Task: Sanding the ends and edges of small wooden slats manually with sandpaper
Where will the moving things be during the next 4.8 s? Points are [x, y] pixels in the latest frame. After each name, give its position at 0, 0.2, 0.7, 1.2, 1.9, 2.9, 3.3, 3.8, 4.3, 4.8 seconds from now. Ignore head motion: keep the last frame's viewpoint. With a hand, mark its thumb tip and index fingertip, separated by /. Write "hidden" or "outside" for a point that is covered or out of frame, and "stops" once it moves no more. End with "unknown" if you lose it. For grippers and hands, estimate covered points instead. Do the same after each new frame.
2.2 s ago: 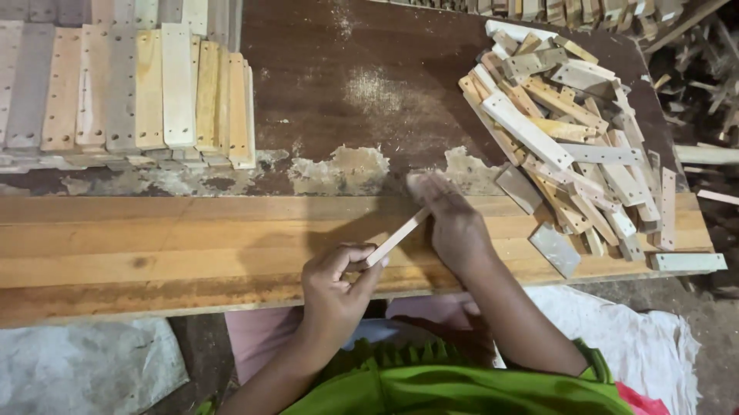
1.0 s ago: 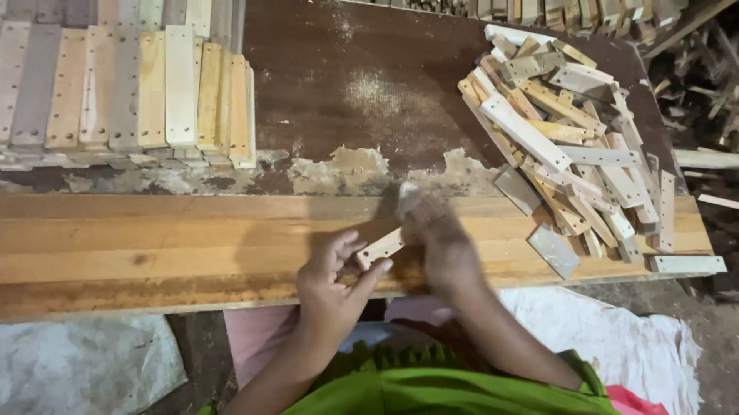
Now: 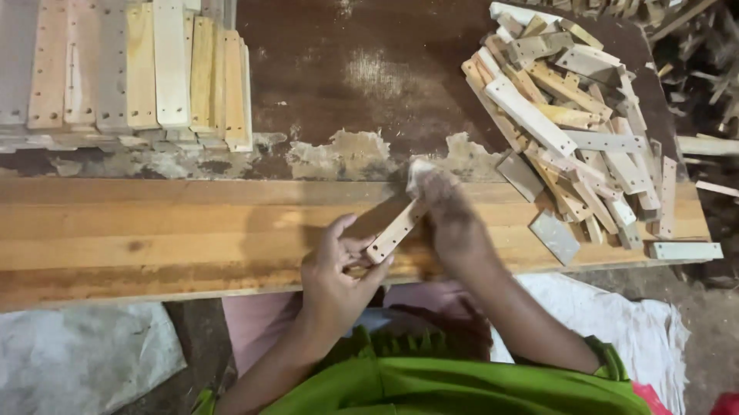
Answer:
piece of sandpaper: [420, 176] [373, 217] [364, 226] [374, 209] [426, 166] [257, 61] [468, 166] [536, 222] [428, 198] [411, 183]
pinkish wooden slat with holes: [396, 231] [406, 213] [401, 218] [399, 219] [383, 214] [215, 58] [212, 66] stops
white wooden slat with holes: [530, 116] [530, 116] [530, 116] [530, 116] [530, 116] [530, 116] [530, 116] [533, 123] [418, 219] [410, 218]
left hand: [382, 262]/[348, 218] [378, 259]/[349, 213] [373, 251]/[351, 217] [372, 254]/[362, 237] [358, 246]/[359, 230] [256, 131]/[187, 74] [422, 161]/[436, 116] [485, 115]/[494, 98] [394, 241]/[372, 213] [388, 247]/[374, 213]
right hand: [430, 234]/[418, 186] [401, 252]/[387, 216] [394, 271]/[377, 220] [417, 242]/[395, 202] [447, 178]/[439, 180] [228, 30]/[255, 26] [476, 185]/[516, 144] [552, 221]/[554, 209] [439, 204]/[441, 193] [431, 220]/[420, 187]

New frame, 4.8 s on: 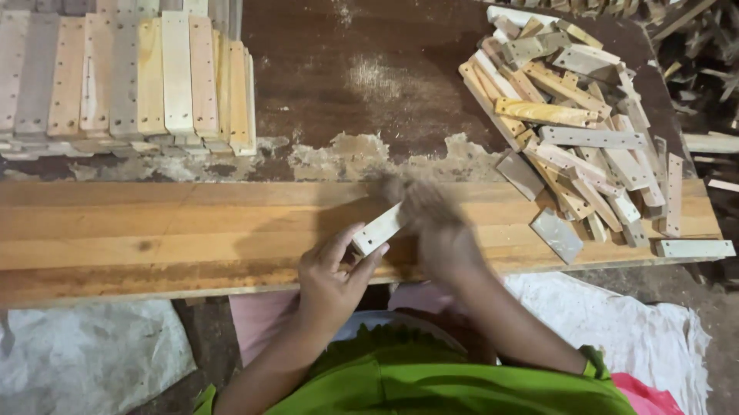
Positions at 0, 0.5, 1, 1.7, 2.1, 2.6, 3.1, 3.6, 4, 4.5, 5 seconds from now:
piece of sandpaper: [398, 190] [341, 257] [370, 212] [369, 220] [419, 174] [405, 186] [408, 181] [414, 200] [399, 192] [401, 186] [398, 172]
white wooden slat with holes: [388, 224] [396, 214] [392, 216] [387, 217] [383, 215] [385, 236] [383, 230] [379, 237] [375, 238] [375, 237] [370, 219]
left hand: [377, 254]/[360, 220] [368, 260]/[357, 221] [366, 260]/[357, 230] [368, 249]/[355, 232] [368, 246]/[356, 221] [367, 255]/[363, 242] [359, 262]/[358, 237] [375, 267]/[354, 237] [371, 268]/[329, 222] [373, 263]/[328, 217] [365, 252]/[344, 227]
right hand: [419, 226]/[407, 194] [394, 272]/[367, 255] [386, 267]/[381, 232] [387, 239]/[372, 209] [429, 198]/[415, 179] [425, 207]/[410, 181] [418, 221]/[401, 189] [424, 213]/[416, 191] [413, 221]/[398, 196] [411, 219]/[393, 187] [415, 193]/[398, 162]

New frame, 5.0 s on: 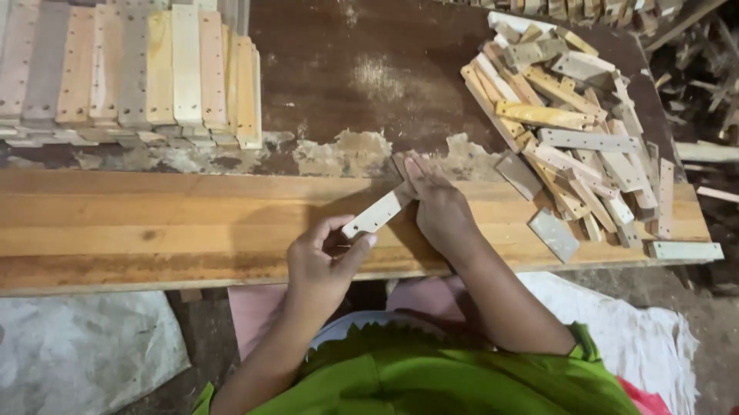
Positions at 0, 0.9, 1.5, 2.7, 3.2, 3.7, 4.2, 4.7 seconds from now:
piece of sandpaper: [405, 167] [413, 171] outside outside [508, 158] [461, 154] [410, 183] [389, 208]
white wooden slat with holes: [380, 210] [384, 217] outside outside stops
gray-brown wooden slat with holes: [535, 51] [535, 51] [535, 51] hidden [544, 52] [417, 180] [418, 187] [423, 177]
left hand: [372, 244]/[351, 219] [367, 247]/[361, 224] [210, 53]/[148, 12] [307, 45]/outside [519, 78]/[516, 54] [406, 208]/[398, 178] [399, 232]/[393, 202] [389, 232]/[387, 203]
right hand: [421, 188]/[405, 157] [447, 188]/[430, 160] outside outside [509, 171]/[517, 164] [468, 179]/[470, 141] [417, 234]/[418, 197] [403, 245]/[389, 206]

